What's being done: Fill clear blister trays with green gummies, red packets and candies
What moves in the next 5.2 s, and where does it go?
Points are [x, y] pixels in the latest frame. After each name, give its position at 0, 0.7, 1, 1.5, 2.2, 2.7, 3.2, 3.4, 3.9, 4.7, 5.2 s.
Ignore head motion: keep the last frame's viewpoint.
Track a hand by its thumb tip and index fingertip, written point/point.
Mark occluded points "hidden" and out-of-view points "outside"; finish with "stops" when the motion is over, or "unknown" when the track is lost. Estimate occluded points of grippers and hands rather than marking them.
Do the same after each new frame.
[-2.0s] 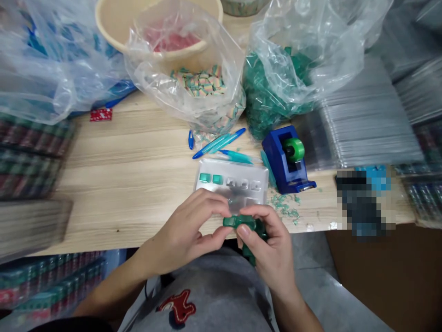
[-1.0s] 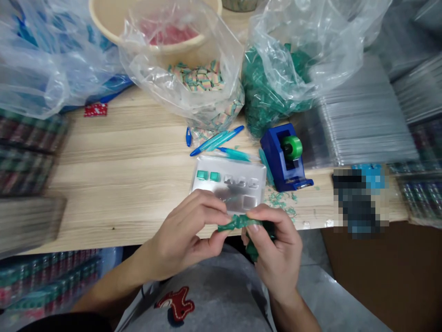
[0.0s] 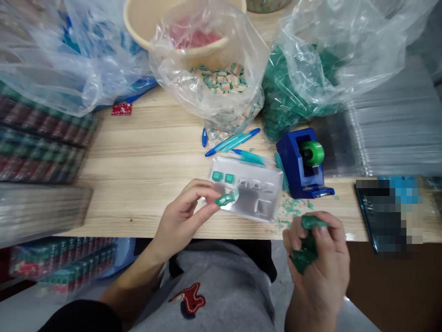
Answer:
handful of green gummies: [307, 246] [292, 246] [291, 244] [285, 238] [287, 243] [296, 242] [295, 242] [290, 243] [294, 242] [297, 219] [292, 213]
green gummy: [226, 198] [241, 185] [240, 181] [244, 182] stops
green gummy: [312, 222] [292, 223] [290, 221] [284, 217] [260, 207] [261, 187] [265, 186] stops
green gummy: hidden hidden hidden hidden hidden hidden hidden [279, 222] [272, 218] [270, 189] [270, 191]
left hand: [218, 202]/[220, 200] [245, 192]/[246, 181] [242, 186]/[246, 178] [244, 186]/[245, 177] [258, 212]/[260, 202] [264, 198]/[261, 187] [276, 219]/[285, 205] [278, 225]/[287, 217] [271, 217]/[279, 212] [277, 189]/[278, 187] [272, 194]/[275, 188]
right hand: [314, 218]/[315, 216] [294, 221]/[290, 217] [290, 220]/[286, 214] [282, 217]/[280, 208] [270, 224]/[272, 217] [284, 223]/[282, 216] [311, 209]/[285, 199] [301, 215]/[285, 199] [274, 222]/[278, 221] [282, 205]/[277, 196] [278, 198]/[271, 187]

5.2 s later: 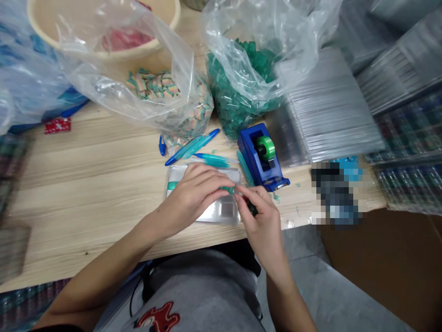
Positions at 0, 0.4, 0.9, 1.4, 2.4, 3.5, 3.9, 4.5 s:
clear blister tray: [204, 194] [204, 194] [204, 194] [204, 194] [205, 193] [345, 133] [354, 99] [354, 99]
handful of green gummies: [251, 208] [251, 210] [256, 194] [275, 223] [229, 288] [362, 212] [279, 251] [235, 244]
green gummy: [201, 187] [201, 187] [201, 187] [201, 187] [201, 187] [351, 124] hidden hidden
green gummy: [215, 188] [215, 188] [215, 188] [215, 188] [215, 188] [380, 135] hidden hidden
green gummy: [230, 190] [230, 190] [233, 190] [230, 188] [230, 187] [393, 144] hidden hidden
left hand: [227, 194]/[232, 187] [226, 192]/[231, 186] [233, 193]/[235, 184] [228, 193]/[232, 184] [189, 215]/[189, 220] [152, 198]/[167, 188] [207, 235]/[221, 226] [227, 250]/[231, 242]
right hand: [237, 196]/[230, 186] [236, 193]/[233, 193] [242, 187]/[241, 190] [272, 194]/[265, 202] [214, 255]/[216, 259] [384, 169]/[355, 170] [298, 205]/[267, 212] [244, 190]/[220, 195]

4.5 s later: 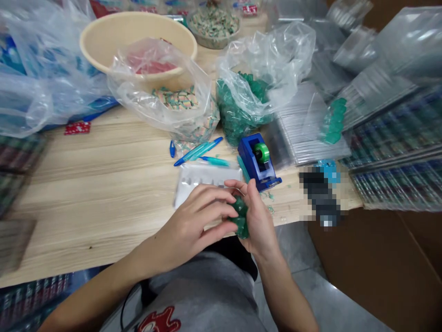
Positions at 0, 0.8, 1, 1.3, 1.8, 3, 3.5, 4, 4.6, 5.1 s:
handful of green gummies: [241, 217] [229, 224] [227, 218] [238, 219] [235, 222] [216, 229] [217, 229] [218, 226] [233, 227] [235, 211]
green gummy: hidden [211, 210] [205, 205] [164, 185] [186, 179] stops
green gummy: hidden hidden hidden hidden hidden hidden [205, 227] [195, 220] [188, 181] [200, 179]
left hand: [233, 224]/[237, 218] [206, 212]/[217, 203] [200, 200]/[210, 203] [164, 187]/[170, 183] [189, 181]/[192, 178] [190, 217]/[198, 209] [197, 228]/[207, 220] [192, 228]/[196, 217] [186, 184]/[192, 175] [197, 181]/[205, 175]
right hand: [248, 172]/[227, 183] [216, 201]/[218, 209] [210, 204]/[212, 210] [227, 201]/[227, 201] [231, 195]/[225, 201] [216, 197]/[203, 191] [219, 195]/[205, 193] [197, 218]/[202, 221] [221, 205]/[219, 205] [237, 185]/[222, 190]

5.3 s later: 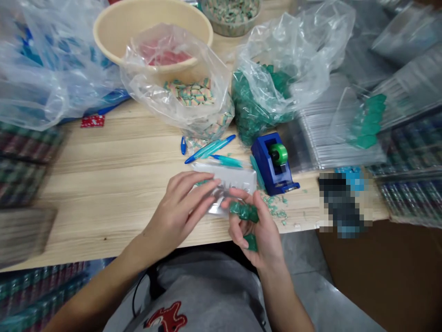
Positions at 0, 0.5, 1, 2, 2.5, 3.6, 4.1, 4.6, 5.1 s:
handful of green gummies: [245, 220] [239, 233] [239, 232] [242, 245] [255, 235] [264, 219] [281, 233] [255, 245] [277, 227]
green gummy: hidden hidden [231, 225] [220, 243] [218, 218] [222, 184] stops
green gummy: hidden hidden hidden hidden hidden hidden [234, 224] [232, 234] [232, 184]
left hand: [211, 196]/[223, 183] [231, 230]/[237, 213] [230, 231]/[232, 226] [209, 243]/[227, 240] [216, 221]/[219, 214] [233, 228]/[248, 219] [233, 234]/[235, 228] [230, 242]/[236, 229] [240, 191]/[233, 182]
right hand: [254, 187]/[230, 191] [251, 198]/[220, 196] [249, 201]/[222, 195] [221, 239]/[218, 241] [234, 224]/[230, 225] [266, 193]/[261, 193] [259, 218]/[259, 218] [233, 236]/[234, 241] [262, 218]/[256, 217]

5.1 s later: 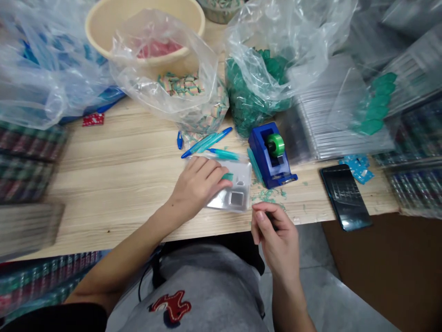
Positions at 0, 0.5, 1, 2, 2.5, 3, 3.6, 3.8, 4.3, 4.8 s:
handful of green gummies: [271, 219] [263, 205] [266, 241] hidden hidden hidden hidden hidden hidden hidden
green gummy: hidden [262, 203] [243, 220] [239, 226] [222, 195] [230, 222] [245, 167] [239, 175] [239, 178] [242, 185]
green gummy: hidden hidden [268, 242] [262, 243] [268, 231] [257, 233] [264, 176] [271, 185] [291, 212] [315, 244]
left hand: [234, 183]/[228, 175] [232, 183]/[237, 175] [232, 220]/[245, 211] [236, 231]/[235, 229] [223, 209]/[225, 215] [220, 224]/[218, 236] [264, 234]/[264, 242] [280, 220]/[280, 215] [276, 214]/[276, 206] [243, 224]/[250, 217]
right hand: [256, 210]/[250, 209] [257, 208]/[260, 186] [242, 229]/[252, 203] [241, 236]/[235, 228] [244, 222]/[239, 213] [232, 227]/[224, 217] [250, 177]/[243, 166] [247, 183]/[233, 174] [246, 182]/[240, 174] [325, 233]/[312, 207]

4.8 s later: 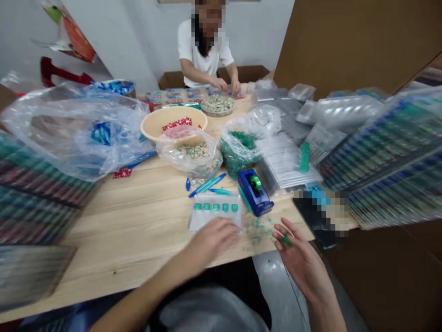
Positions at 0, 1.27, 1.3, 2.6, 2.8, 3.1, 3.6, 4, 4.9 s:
clear blister tray: [216, 212] [218, 210] [217, 210] [154, 172] stops
green gummy: [198, 207] [196, 205] [196, 205] [141, 180] stops
green gummy: [207, 207] [206, 205] [206, 205] [148, 176] stops
green gummy: [216, 207] [216, 206] [216, 206] [154, 171] stops
green gummy: [225, 207] [227, 206] [226, 206] [160, 167] stops
green gummy: [234, 207] [236, 206] [235, 205] [165, 164] stops
green gummy: [285, 241] [222, 255] [222, 255] [208, 240] [194, 224] [198, 226] [207, 224] [229, 225] [262, 227]
left hand: [237, 237]/[242, 232] [202, 225]/[205, 232] [203, 226]/[205, 232] [169, 203]/[175, 192] [182, 230]/[189, 218] [191, 228]/[195, 221] [197, 227]/[201, 227] [212, 223]/[215, 231] [260, 221]/[258, 224]
right hand: [286, 227]/[281, 217] [215, 258]/[209, 238] [214, 258]/[209, 237] [202, 240]/[201, 236] [187, 230]/[191, 219] [193, 235]/[193, 212] [205, 230]/[205, 218] [230, 225]/[227, 222] [269, 229]/[260, 222]

